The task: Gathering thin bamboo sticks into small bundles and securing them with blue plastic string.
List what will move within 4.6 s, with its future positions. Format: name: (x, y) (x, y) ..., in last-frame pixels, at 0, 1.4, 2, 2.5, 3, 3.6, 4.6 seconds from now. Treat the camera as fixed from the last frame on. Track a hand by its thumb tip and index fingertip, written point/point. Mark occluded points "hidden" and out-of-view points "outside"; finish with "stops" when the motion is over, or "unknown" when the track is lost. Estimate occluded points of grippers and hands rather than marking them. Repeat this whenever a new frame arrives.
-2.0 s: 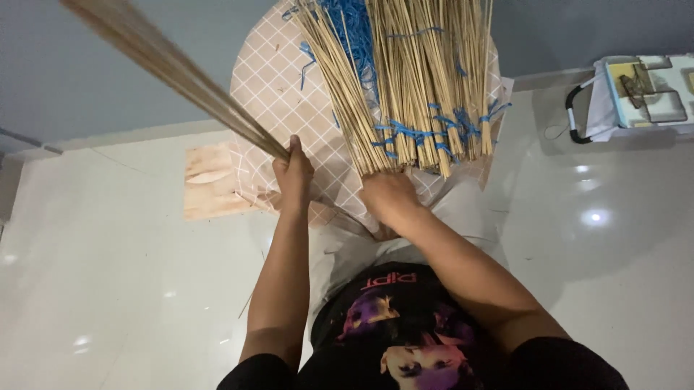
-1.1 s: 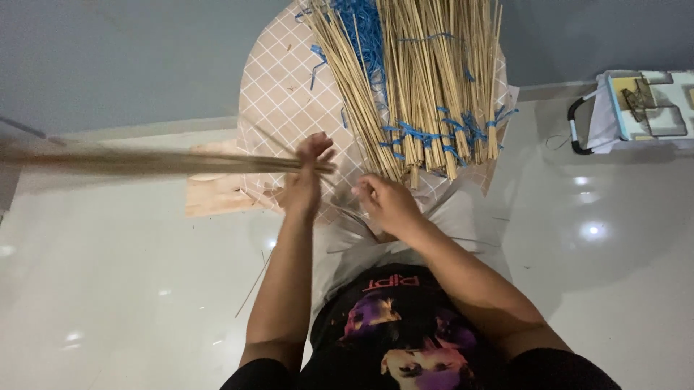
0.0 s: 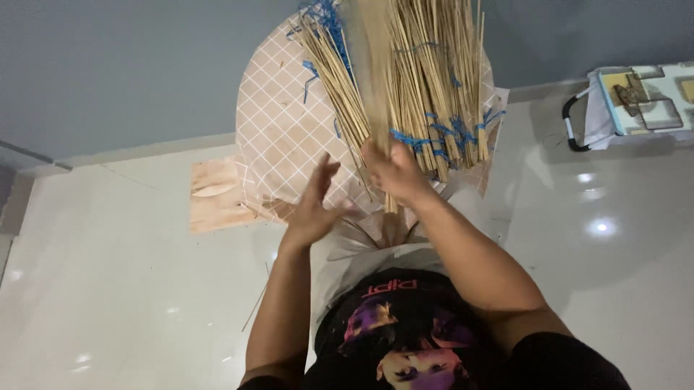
small bundle of bamboo sticks: (377, 97) (194, 190) (196, 195) (296, 159) (310, 252) (305, 241) (328, 212)
blue plastic string: (419, 46) (419, 46) (419, 46) (419, 46) (419, 46) (418, 22) (384, 182)
left hand: (356, 207)/(328, 154) (277, 164)/(297, 195) (314, 192)/(320, 225) (387, 261)/(382, 254) (374, 219)/(367, 226) (356, 198)/(352, 215) (381, 169)/(395, 161)
right hand: (371, 141)/(370, 160) (351, 197)/(342, 195) (359, 230)/(347, 214) (397, 219)/(402, 223) (429, 153)/(418, 142) (450, 40)/(450, 36) (416, 214)/(405, 203)

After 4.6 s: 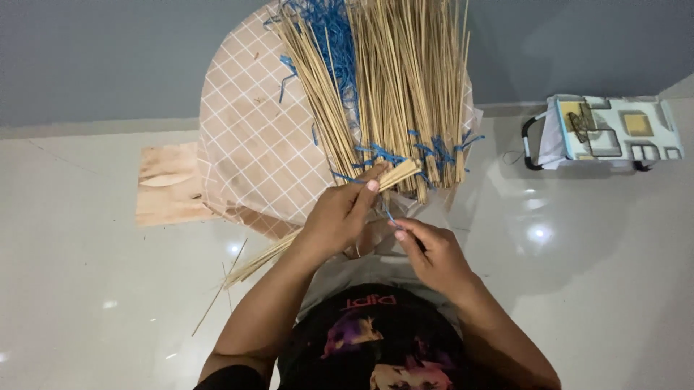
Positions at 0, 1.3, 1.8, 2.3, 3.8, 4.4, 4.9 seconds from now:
small bundle of bamboo sticks: (314, 227) (347, 271) (265, 249) (326, 128) (326, 168) (325, 174) (332, 175)
blue plastic string: (382, 204) (399, 249) (371, 221) (408, 235) (353, 205) (354, 232) (360, 228)
left hand: (374, 187)/(386, 178) (393, 266)/(388, 262) (368, 241)/(363, 230) (402, 238)/(409, 230) (354, 216)/(354, 211) (351, 235)/(338, 222) (363, 242)/(350, 230)
right hand: (402, 233)/(391, 220) (407, 247)/(403, 242) (372, 252)/(374, 255) (400, 236)/(395, 242) (370, 216)/(363, 208) (368, 228)/(365, 229) (368, 228)/(358, 223)

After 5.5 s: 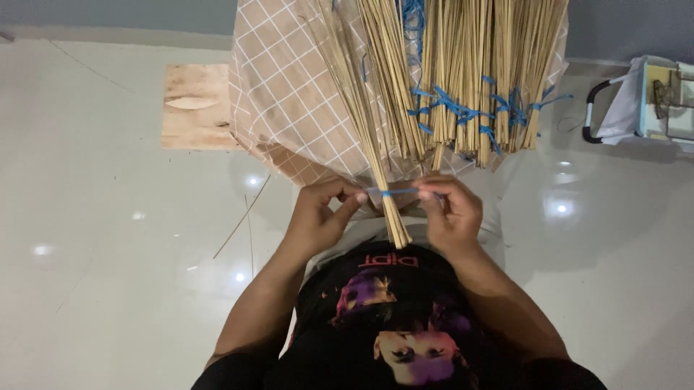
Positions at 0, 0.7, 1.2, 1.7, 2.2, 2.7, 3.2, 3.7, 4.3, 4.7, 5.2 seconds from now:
small bundle of bamboo sticks: (363, 125) (354, 124) (310, 144) (124, 19) (419, 25) (571, 23) (567, 23) (531, 42) (522, 31) stops
blue plastic string: (388, 193) (386, 191) (360, 203) (282, 106) (443, 182) (546, 102) (544, 108) (512, 118) (504, 105) stops
small bundle of bamboo sticks: hidden hidden hidden hidden hidden hidden hidden hidden hidden (348, 46) (329, 51)
pile of tied bamboo bundles: (486, 63) (486, 63) (486, 63) (486, 63) (486, 63) (486, 63) (495, 13) (478, 24) (469, 11) stops
left hand: (366, 196)/(369, 194) (366, 195)/(368, 193) (347, 180)/(355, 177) (281, 100)/(281, 108) (395, 171)/(392, 163) (354, 83)/(352, 103) (358, 91)/(357, 104) (362, 97)/(360, 105) (370, 75)/(346, 95) (360, 90)/(350, 98) (337, 87)/(332, 95)
right hand: (424, 187)/(418, 184) (432, 174)/(427, 174) (420, 188)/(414, 182) (434, 191)/(426, 189) (440, 192)/(434, 180) (514, 116)/(519, 114) (552, 38)/(567, 33) (506, 42)/(517, 32) (484, 184)/(497, 169) (476, 174)/(489, 160) (484, 171)/(490, 162)

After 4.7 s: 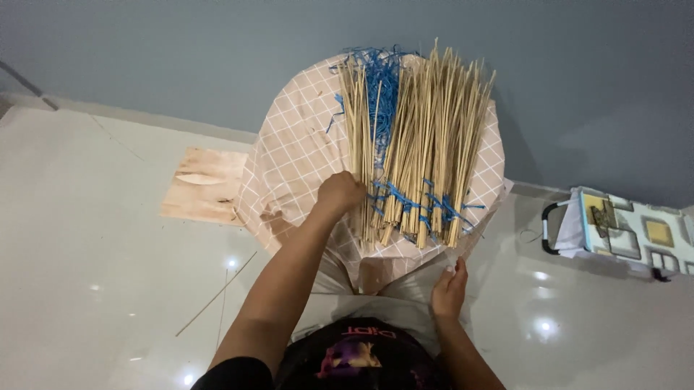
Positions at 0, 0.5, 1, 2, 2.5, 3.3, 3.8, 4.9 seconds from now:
small bundle of bamboo sticks: (354, 157) (339, 158) (334, 151) (376, 186) (401, 158) (424, 170) (426, 171) (422, 180)
left hand: (359, 189)/(349, 194) (341, 183)/(336, 189) (332, 198)/(344, 204) (376, 265)/(375, 281) (376, 245)/(380, 264) (378, 251)/(388, 263) (380, 249)/(384, 268) (372, 246)/(381, 270)
right hand: (449, 270)/(460, 259) (455, 267)/(460, 260) (511, 290)/(499, 293) (388, 252)/(387, 257) (387, 231)/(382, 233) (385, 239)/(385, 247) (396, 235)/(394, 234) (392, 236)/(388, 231)

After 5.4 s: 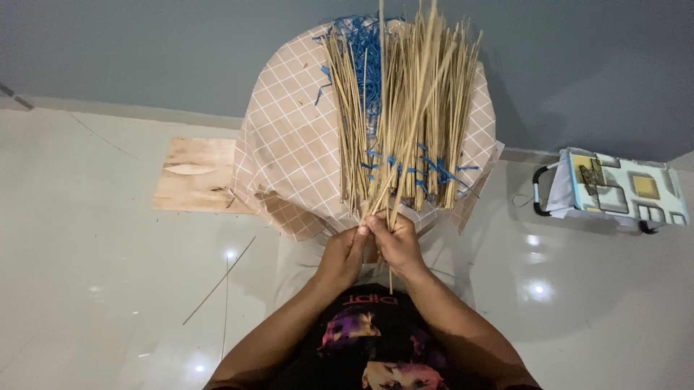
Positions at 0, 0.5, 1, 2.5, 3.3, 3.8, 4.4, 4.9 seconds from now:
small bundle of bamboo sticks: (406, 146) (448, 153) (462, 147) (247, 109) (250, 130) (265, 135) (257, 97) (248, 110)
left hand: (364, 227)/(366, 252) (352, 224)/(364, 245) (353, 226)/(365, 240) (288, 137)/(294, 161) (287, 175)/(291, 200) (308, 162)/(321, 178) (294, 143)/(299, 163) (310, 149)/(318, 168)
right hand: (371, 218)/(370, 223) (388, 206)/(382, 216) (402, 201)/(392, 204) (364, 221)/(360, 216) (355, 168)/(361, 176) (344, 179)/(348, 186) (358, 167)/(361, 172) (337, 194)/(337, 192)

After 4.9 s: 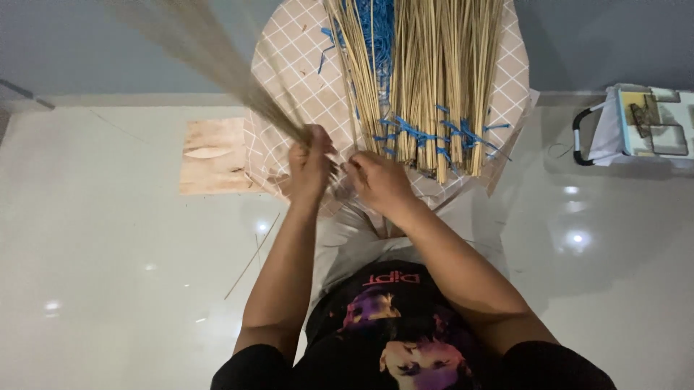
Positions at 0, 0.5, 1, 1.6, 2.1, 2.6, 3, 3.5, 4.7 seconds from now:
small bundle of bamboo sticks: (247, 92) (245, 69) (286, 94) (190, 87) (226, 109) (222, 170) (237, 131) (270, 201) (260, 190)
blue plastic string: (326, 47) (326, 47) (326, 47) (326, 47) (326, 47) (326, 47) (326, 47) (326, 47) (313, 38)
left hand: (316, 127)/(327, 145) (297, 127)/(309, 149) (350, 147)/(345, 155) (298, 113)/(305, 132) (355, 155)/(367, 161) (300, 159)/(324, 189) (349, 177)/(353, 214) (413, 213)/(407, 193) (346, 148)/(338, 154)
right hand: (350, 170)/(351, 168) (356, 163)/(360, 165) (351, 174)/(350, 170) (385, 187)/(391, 192) (368, 206)/(366, 199) (410, 177)/(396, 158) (374, 230)/(377, 246) (407, 174)/(406, 180) (331, 32)/(329, 33)

